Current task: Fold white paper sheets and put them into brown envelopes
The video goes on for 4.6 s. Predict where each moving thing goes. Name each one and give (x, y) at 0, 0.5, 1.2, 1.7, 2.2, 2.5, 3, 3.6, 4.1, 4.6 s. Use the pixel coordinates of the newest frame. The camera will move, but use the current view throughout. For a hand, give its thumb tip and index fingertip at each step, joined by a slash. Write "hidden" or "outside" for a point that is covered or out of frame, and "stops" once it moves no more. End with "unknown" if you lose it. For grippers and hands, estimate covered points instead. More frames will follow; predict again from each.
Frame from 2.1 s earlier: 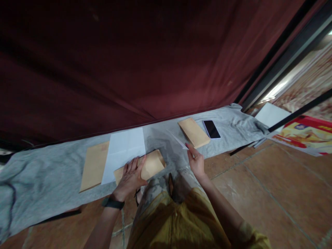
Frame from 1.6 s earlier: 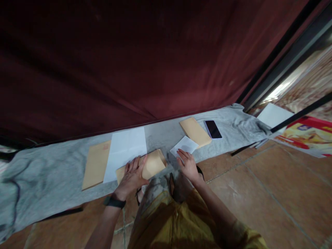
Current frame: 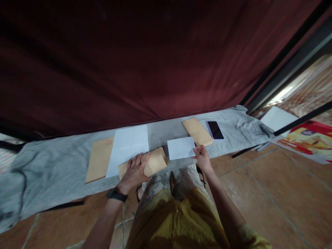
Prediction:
folded white paper sheet: (181, 148) (175, 153) (174, 152) (172, 152) (170, 154) (169, 155) hidden hidden hidden hidden
brown envelope: (145, 165) (145, 165) (145, 165) (145, 165) (147, 164) (149, 164) (149, 163) (150, 163) (148, 164) (152, 161)
left hand: (146, 178)/(148, 154) (146, 178)/(148, 154) (146, 177)/(148, 154) (147, 178)/(148, 153) (149, 177)/(150, 152) (150, 178)/(152, 153) (150, 178)/(153, 153) (150, 178)/(153, 153) (150, 176)/(154, 153) (152, 172)/(159, 150)
right hand: (193, 149)/(196, 150) (188, 153)/(185, 151) (186, 150)/(181, 150) (182, 153)/(178, 154) (179, 156)/(177, 158) (172, 161)/(171, 165) (170, 162)/(168, 162) (170, 162)/(169, 162) (170, 160)/(171, 157) (173, 160)/(172, 161)

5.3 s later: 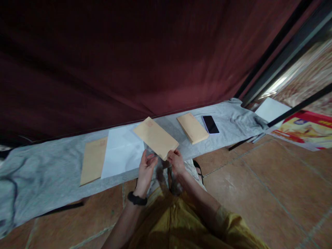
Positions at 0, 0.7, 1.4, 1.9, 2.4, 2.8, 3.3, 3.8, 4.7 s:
brown envelope: (155, 149) (162, 138) stops
left hand: (157, 158)/(148, 150) (162, 156)/(151, 147) (160, 157)/(159, 151) (156, 159)/(153, 150) (165, 160)/(164, 152) (165, 162)/(163, 152) (162, 164)/(161, 154) (159, 160)/(161, 156) (157, 157)/(159, 155)

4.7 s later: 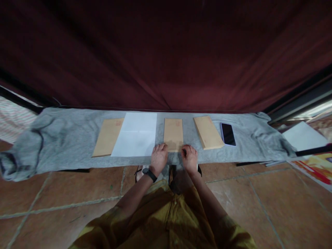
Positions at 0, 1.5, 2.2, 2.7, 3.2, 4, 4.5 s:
left hand: (166, 151)/(168, 149) (171, 162)/(175, 152) (169, 163)/(168, 151) (166, 163)/(168, 152) (170, 163)/(169, 152) (173, 163)/(170, 151) (170, 161)/(168, 151)
right hand: (183, 151)/(181, 150) (173, 160)/(173, 150) (182, 160)/(180, 151) (169, 160)/(168, 151) (177, 159)/(176, 151) (180, 159)/(180, 151) (176, 159)/(176, 150)

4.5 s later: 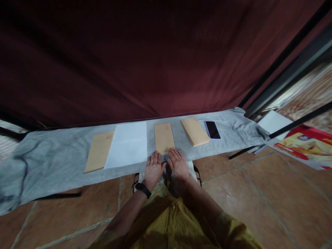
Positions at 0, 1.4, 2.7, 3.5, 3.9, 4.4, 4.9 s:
brown envelope: (164, 138) (164, 138) (164, 138) (166, 132) (170, 139) (168, 140) (166, 140)
left hand: (164, 163)/(160, 154) (166, 162)/(165, 154) (160, 152)/(157, 151) (169, 144)/(167, 149) (169, 153)/(167, 152) (167, 153)/(163, 152) (162, 155)/(160, 151)
right hand: (169, 160)/(168, 152) (171, 160)/(169, 153) (171, 160)/(169, 152) (173, 151)/(169, 151) (172, 152)/(173, 155) (171, 155)/(170, 156) (169, 162)/(167, 154)

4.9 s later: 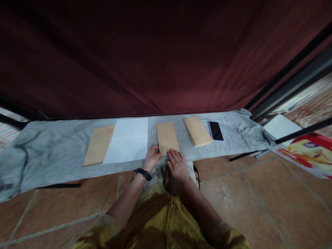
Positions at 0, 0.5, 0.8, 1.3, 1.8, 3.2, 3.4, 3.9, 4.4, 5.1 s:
left hand: (162, 154)/(160, 149) (164, 155)/(167, 152) (171, 161)/(173, 151) (172, 166)/(170, 152) (169, 165)/(168, 152) (169, 148)/(170, 141) (169, 146)/(169, 139) (165, 147)/(165, 139) (169, 162)/(169, 152) (168, 163)/(171, 153)
right hand: (169, 162)/(167, 152) (171, 161)/(169, 153) (174, 162)/(171, 152) (177, 161)/(176, 152) (171, 158)/(169, 150) (171, 152)/(170, 145) (171, 152)/(170, 145) (171, 152)/(170, 145) (171, 152)/(170, 145) (178, 152)/(175, 144)

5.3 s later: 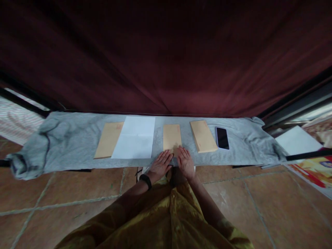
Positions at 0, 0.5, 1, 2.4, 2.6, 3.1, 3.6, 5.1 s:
brown envelope: (172, 140) (172, 140) (172, 140) (172, 138) (173, 137) (171, 133) (170, 138) (202, 131)
left hand: (170, 166)/(173, 155) (170, 167)/(172, 156) (166, 167)/(168, 155) (165, 167)/(167, 154) (165, 167)/(168, 154) (165, 165)/(171, 153) (173, 155)/(173, 157) (201, 147)/(197, 146)
right hand: (178, 158)/(176, 149) (179, 164)/(178, 155) (182, 164)/(180, 154) (176, 153)/(178, 156) (176, 152)/(177, 156) (180, 153)/(179, 142) (174, 160)/(172, 149) (210, 144)/(213, 143)

